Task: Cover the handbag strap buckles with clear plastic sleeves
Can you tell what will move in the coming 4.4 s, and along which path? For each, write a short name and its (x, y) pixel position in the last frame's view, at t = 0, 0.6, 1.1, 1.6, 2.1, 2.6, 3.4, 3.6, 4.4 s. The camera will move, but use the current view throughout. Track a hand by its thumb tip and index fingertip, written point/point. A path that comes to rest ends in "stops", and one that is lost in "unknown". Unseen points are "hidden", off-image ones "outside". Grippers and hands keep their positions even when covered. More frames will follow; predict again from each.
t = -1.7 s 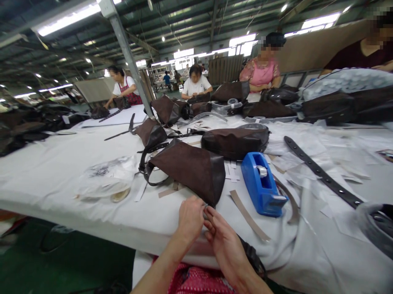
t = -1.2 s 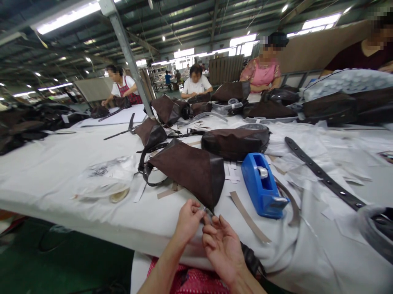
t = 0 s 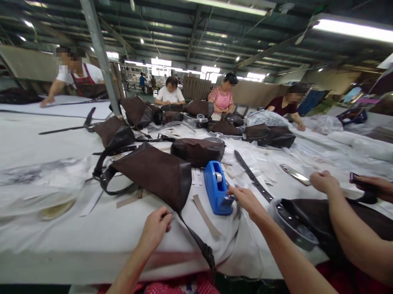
narrow clear plastic sleeve: hidden hidden hidden hidden hidden hidden hidden (163, 237) (156, 240)
left hand: (170, 217)/(168, 222) (169, 215)/(169, 222) (165, 219)/(168, 222) (165, 226)/(164, 233) (164, 230)/(164, 232) (159, 228)/(166, 224) (162, 226)/(168, 229) (161, 228)/(161, 223) (164, 225)/(161, 224)
right hand: (229, 188)/(226, 195) (228, 205)/(231, 208) (199, 238)/(206, 243) (167, 224)/(174, 230) (162, 223)/(171, 231) (159, 220)/(168, 231) (164, 225)/(168, 227) (165, 228)/(163, 225) (164, 222)/(161, 224)

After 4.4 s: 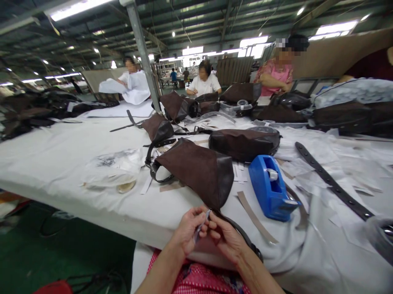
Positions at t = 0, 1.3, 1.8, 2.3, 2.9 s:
brown handbag with black buckled strap: (200, 170) (197, 162) (201, 148) (193, 147) (195, 155)
narrow clear plastic sleeve: (201, 226) (206, 204) (215, 178) (203, 163) (202, 183)
left hand: (209, 214)/(205, 212) (164, 168)/(161, 170) (170, 155)/(170, 156) (154, 166)/(153, 169) (175, 205)/(174, 191)
right hand: (209, 211)/(205, 213) (220, 185)/(230, 166) (224, 158)/(234, 151) (219, 154)/(230, 151) (234, 178)/(231, 174)

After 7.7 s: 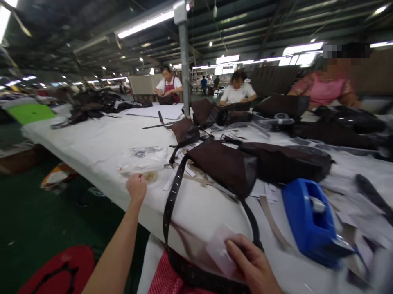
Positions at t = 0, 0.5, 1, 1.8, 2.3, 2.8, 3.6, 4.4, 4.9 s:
wide clear plastic sleeve: (222, 249) (227, 258) (215, 256) (235, 272) (216, 283) (213, 272) (218, 270) (214, 263) (214, 260)
left hand: (147, 177)/(148, 179) (226, 245)/(227, 251) (216, 255)/(213, 260) (232, 265)/(241, 275) (217, 270)/(215, 277) (209, 269)/(204, 266) (215, 256)/(213, 254) (215, 245)/(218, 258) (215, 240)/(223, 253)
right hand: (230, 243)/(225, 248) (232, 248)/(228, 254) (255, 238)/(256, 226) (237, 221)/(237, 210) (218, 242)/(214, 231) (230, 236)/(228, 229) (227, 237)/(225, 230) (230, 225)/(225, 240) (228, 226)/(226, 243)

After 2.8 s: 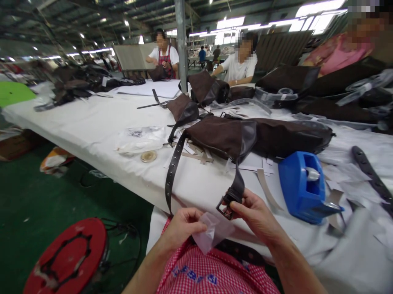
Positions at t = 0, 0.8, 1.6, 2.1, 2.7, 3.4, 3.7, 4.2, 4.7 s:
brown handbag with black buckled strap: (223, 137) (228, 136) (228, 139) (231, 139) (233, 139) (234, 139) (234, 140) (231, 139) (228, 138)
wide clear plastic sleeve: (211, 231) (216, 230) (213, 224) (213, 222) (219, 230) (226, 230) (227, 230) (231, 226) (226, 204)
left hand: (208, 229)/(203, 227) (213, 219)/(211, 218) (213, 210)/(216, 220) (214, 206)/(220, 217) (216, 211)/(221, 212) (223, 203)/(220, 195) (229, 200)/(227, 199) (228, 200)/(227, 204) (234, 181)/(233, 185)
right hand: (228, 202)/(225, 197) (225, 203)/(223, 198) (228, 193)/(222, 206) (226, 194)/(223, 208) (225, 194)/(222, 205) (227, 198)/(222, 199) (236, 200)/(231, 203) (235, 202)/(236, 210) (242, 183)/(243, 190)

